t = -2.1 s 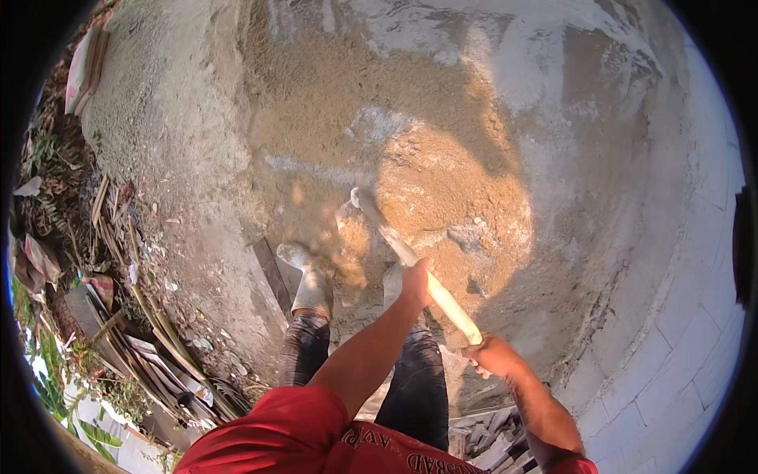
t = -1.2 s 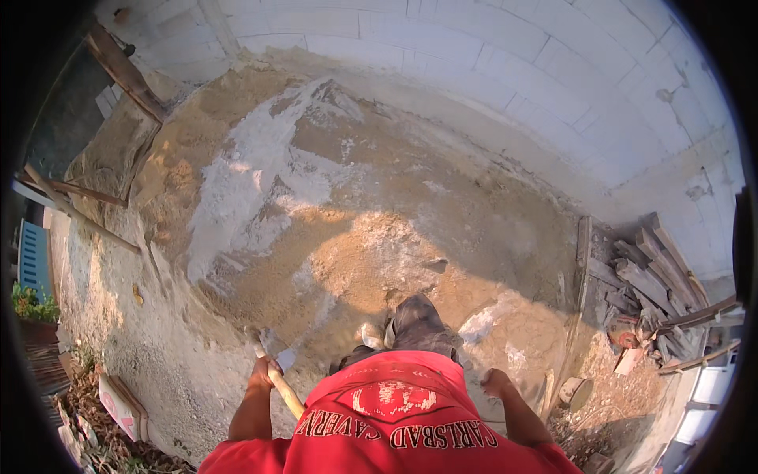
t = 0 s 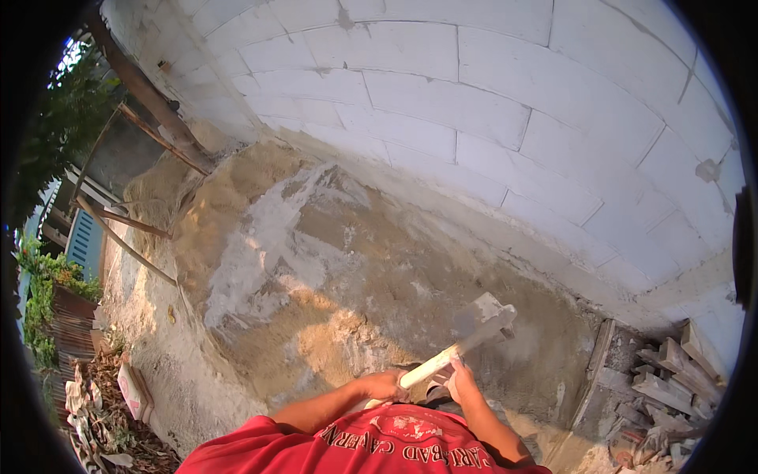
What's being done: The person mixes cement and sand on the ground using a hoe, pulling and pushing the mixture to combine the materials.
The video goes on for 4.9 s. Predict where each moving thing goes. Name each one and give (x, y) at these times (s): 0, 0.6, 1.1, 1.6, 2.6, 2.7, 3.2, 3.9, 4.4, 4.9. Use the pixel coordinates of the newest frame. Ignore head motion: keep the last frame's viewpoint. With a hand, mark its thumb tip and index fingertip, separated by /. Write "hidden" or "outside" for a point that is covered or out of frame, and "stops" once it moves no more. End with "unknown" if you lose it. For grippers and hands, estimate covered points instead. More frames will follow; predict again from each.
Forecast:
wooden-handled hoe: (450, 354) (419, 321) (345, 249) (300, 191) (287, 225) (299, 238) (370, 287) (330, 280) (319, 218) (330, 248)
left hand: (406, 395)/(410, 384) (345, 360)/(341, 361) (354, 321)/(352, 325) (345, 230)/(345, 239) (335, 254)/(337, 259) (343, 262)/(343, 268) (417, 315)/(419, 323) (380, 286)/(383, 290) (374, 263)/(375, 269) (367, 272)/(370, 280)
right hand: (454, 356)/(446, 357) (455, 289)/(454, 292) (338, 230)/(342, 233) (295, 196)/(301, 194) (284, 230)/(288, 226) (298, 243)/(303, 240) (369, 298)/(372, 293) (335, 287)/(337, 280) (313, 229)/(316, 225) (331, 255)/(337, 253)

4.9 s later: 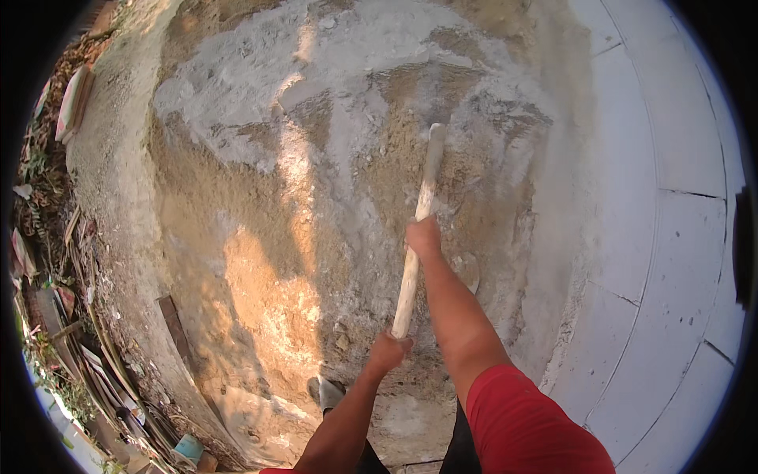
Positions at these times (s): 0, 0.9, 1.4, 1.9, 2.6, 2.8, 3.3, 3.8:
wooden-handled hoe: (423, 213) (534, 123) (456, 286) (462, 194) (372, 284) (357, 377) (518, 60) (402, 251)
left hand: (412, 340)/(403, 339) (509, 266)/(496, 259) (384, 392)/(375, 380) (409, 373)/(400, 363) (359, 412)/(347, 402) outside (502, 195)/(489, 188) (386, 380)/(377, 381)
right hand: (412, 219)/(422, 219) (521, 130)/(535, 134) (439, 285)/(441, 289) (421, 265)/(434, 259) (357, 298)/(359, 307) (329, 411)/(338, 408) (500, 61)/(506, 74) (389, 265)/(397, 269)

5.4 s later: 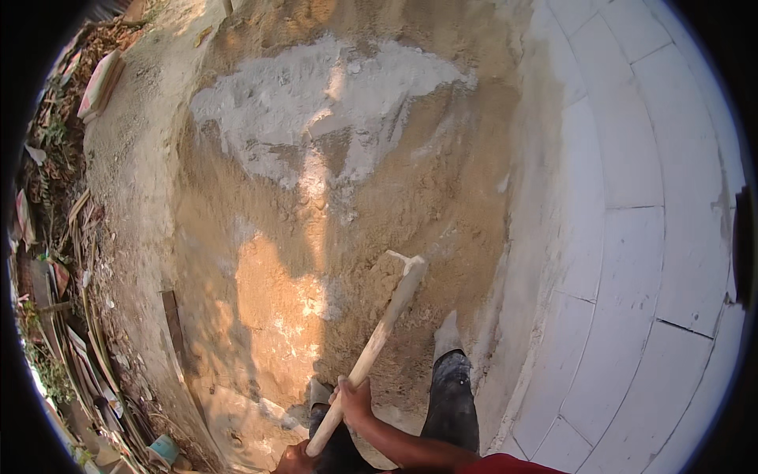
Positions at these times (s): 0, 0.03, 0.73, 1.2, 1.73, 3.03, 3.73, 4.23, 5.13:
wooden-handled hoe: (373, 346) (369, 352) (416, 203) (330, 346) (453, 235) (346, 419) (326, 449) (302, 472) (268, 436)
left hand: (327, 453)/(318, 441) (321, 464)/(313, 452) (419, 277)/(414, 278) (328, 464)/(321, 462) (470, 316)/(467, 318) outside outside outside/(332, 472) (254, 445)/(245, 436)
right hand: (343, 374)/(351, 375) (335, 387)/(344, 387) (407, 213)/(413, 217) (318, 380)/(331, 376) (448, 246)/(457, 243) (429, 397)/(433, 394) (512, 396)/(514, 391) (524, 399)/(528, 392) (521, 430)/(525, 422)

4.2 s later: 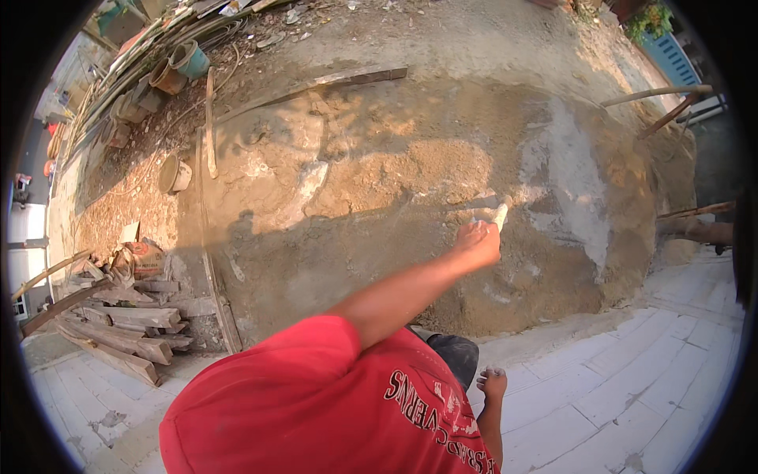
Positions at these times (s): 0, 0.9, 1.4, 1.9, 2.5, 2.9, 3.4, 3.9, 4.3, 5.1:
wooden-handled hoe: (499, 218) (512, 196) (491, 213) (489, 213) (497, 215) (495, 222) (495, 219) (516, 218) (525, 235) (552, 267)
left hand: (488, 249)/(487, 239) (502, 184)/(497, 176) (468, 232)/(466, 211) (468, 239)/(468, 216) (468, 241)/(469, 216) (471, 242)/(472, 219) (471, 243)/(470, 221) (509, 232)/(507, 212) (494, 254)/(494, 245) (547, 302)/(535, 293)
right hand: (489, 366)/(489, 368) (439, 390)/(442, 392) (480, 353)/(480, 360) (459, 362)/(449, 374) outside unknown

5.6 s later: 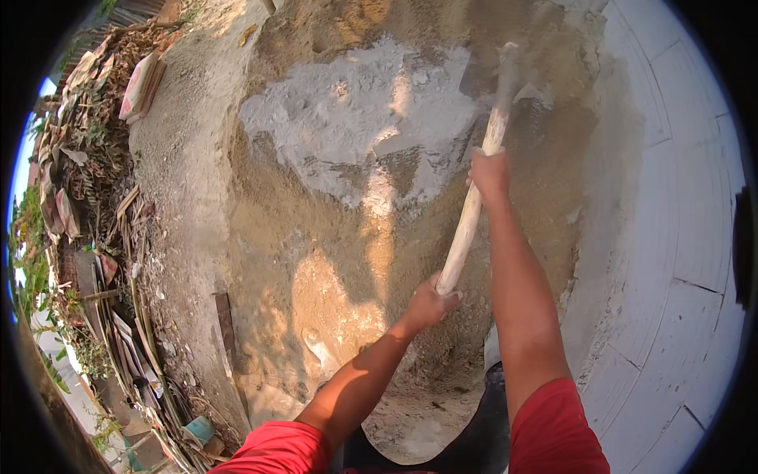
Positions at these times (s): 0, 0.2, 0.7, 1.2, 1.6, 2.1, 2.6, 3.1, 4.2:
wooden-handled hoe: (489, 152) (428, 229) (397, 345) (378, 226) (367, 370) (347, 213) (342, 353) (302, 201) (264, 204)
left hand: (462, 297)/(449, 283) (409, 331)/(405, 326) (338, 447)/(333, 439) (360, 332)/(358, 328) (302, 465)/(305, 455) (345, 317)/(342, 306) (310, 448)/(310, 440) (318, 303)/(316, 298) (299, 276)/(301, 275)
right hand: (472, 152)/(484, 155) (421, 223)/(427, 227) (355, 364)/(368, 363) (371, 226)/(376, 231) (330, 389)/(342, 385) (337, 208)/(347, 212) (304, 375)/(315, 373) (292, 195)/(302, 195) (260, 203)/(271, 199)

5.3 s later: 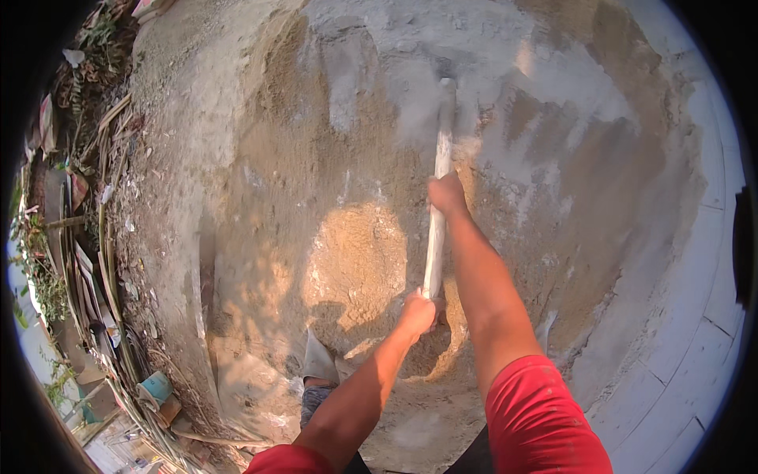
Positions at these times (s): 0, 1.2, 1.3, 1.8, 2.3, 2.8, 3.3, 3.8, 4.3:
wooden-handled hoe: (442, 175) (509, 205) (488, 241) (546, 238) (532, 211) (510, 352) (589, 194) (468, 400) (653, 363)
left hand: (439, 302)/(431, 295) (482, 327)/(473, 317) (448, 375)/(439, 364) (412, 396)/(406, 380) (505, 325)/(499, 328) (390, 446)/(384, 430) (562, 295)/(551, 291) outside outside/(528, 466)
right hand: (431, 174)/(445, 175) (494, 203)/(498, 210) (473, 246)/(476, 252) (521, 313)/(527, 300) (520, 213)/(526, 215) (461, 405)/(463, 397) (576, 192)/(576, 196) (417, 412)/(425, 411) (655, 341)/(651, 343)

